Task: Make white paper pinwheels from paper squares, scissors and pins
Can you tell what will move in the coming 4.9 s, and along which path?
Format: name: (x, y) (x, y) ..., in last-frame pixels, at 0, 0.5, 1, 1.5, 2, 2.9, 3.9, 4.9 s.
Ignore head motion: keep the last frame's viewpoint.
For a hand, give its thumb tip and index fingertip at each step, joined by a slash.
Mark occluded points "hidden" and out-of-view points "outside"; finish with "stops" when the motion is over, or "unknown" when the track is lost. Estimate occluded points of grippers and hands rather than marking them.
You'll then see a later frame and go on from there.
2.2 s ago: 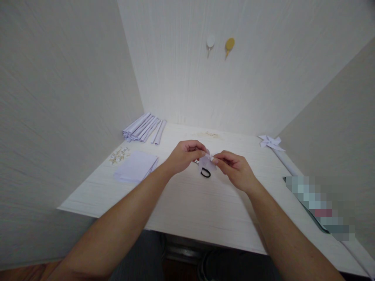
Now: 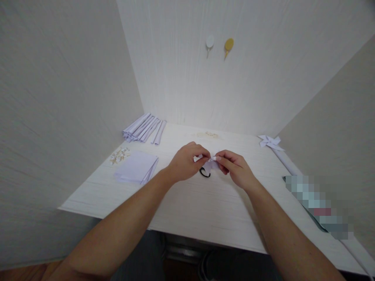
white paper pinwheel head with pin: (210, 162) (211, 161) (212, 161) (211, 161) (210, 162) (209, 159) (213, 147) (211, 155)
left hand: (206, 158)/(210, 161) (206, 158)/(207, 159) (204, 161)/(206, 160) (203, 160)/(206, 162) (203, 161)/(205, 162) (202, 161)/(204, 161) (217, 162)/(210, 145) (213, 173)/(215, 160)
right hand: (215, 158)/(215, 162) (215, 157)/(216, 162) (215, 157)/(217, 163) (214, 158)/(217, 164) (213, 159)/(215, 165) (209, 159)/(209, 165) (221, 149)/(219, 152) (217, 159)/(216, 164)

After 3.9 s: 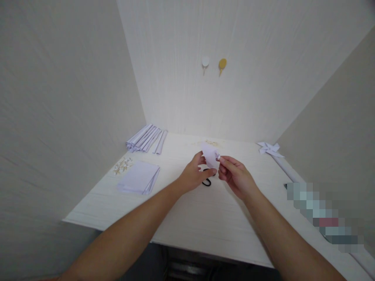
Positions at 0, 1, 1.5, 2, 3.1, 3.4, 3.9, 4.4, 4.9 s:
white paper pinwheel head with pin: (211, 157) (210, 164) (212, 163) (211, 166) (210, 166) (210, 168) (210, 168) (209, 165) (209, 164)
left hand: (215, 171)/(209, 155) (213, 182)/(214, 169) (217, 169)/(214, 172) (214, 164)/(213, 169) (207, 168)/(208, 166) (210, 169)/(211, 169) (209, 169)/(211, 172) (211, 168)/(211, 171) (213, 168)/(211, 168)
right hand: (219, 159)/(217, 162) (216, 169)/(215, 173) (214, 171)/(217, 176) (216, 171)/(218, 176) (214, 172)/(215, 176) (215, 170)/(216, 176) (213, 169)/(215, 175) (212, 167)/(214, 172) (213, 166)/(214, 168)

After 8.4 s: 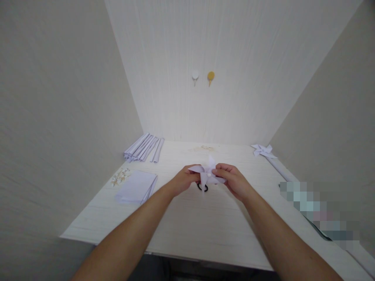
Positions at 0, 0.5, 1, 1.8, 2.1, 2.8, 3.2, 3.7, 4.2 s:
white paper pinwheel head with pin: (207, 173) (206, 171) (203, 166) (206, 168) stops
left hand: (207, 179)/(204, 178) (205, 178)/(203, 177) (204, 171)/(203, 171) (207, 174)/(207, 174) (206, 176)/(207, 175) (206, 175)/(206, 174) (210, 179)/(211, 175) stops

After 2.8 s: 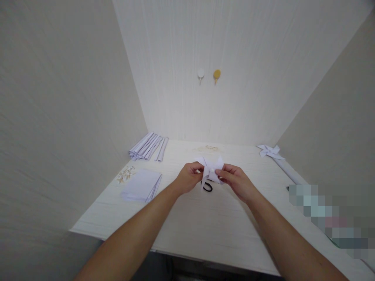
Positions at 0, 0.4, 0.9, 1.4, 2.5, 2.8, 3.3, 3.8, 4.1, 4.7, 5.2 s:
left hand: (212, 175)/(211, 174) (215, 179)/(216, 175) (214, 178)/(216, 174) (213, 177)/(215, 174) (213, 180)/(206, 177) (211, 182)/(206, 180) (207, 170)/(203, 174) (207, 172)/(205, 175) (209, 173)/(209, 177) (213, 176)/(212, 177) (214, 176)/(212, 177)

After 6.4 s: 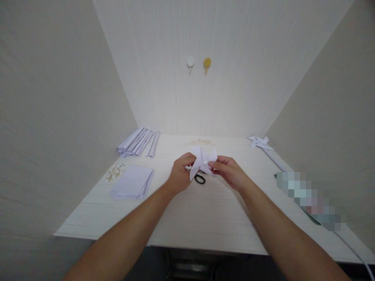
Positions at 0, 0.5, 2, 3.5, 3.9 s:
left hand: (206, 167)/(201, 170) (198, 164)/(199, 169) (204, 165)/(203, 168) (201, 168)/(202, 172) (201, 167)/(202, 171)

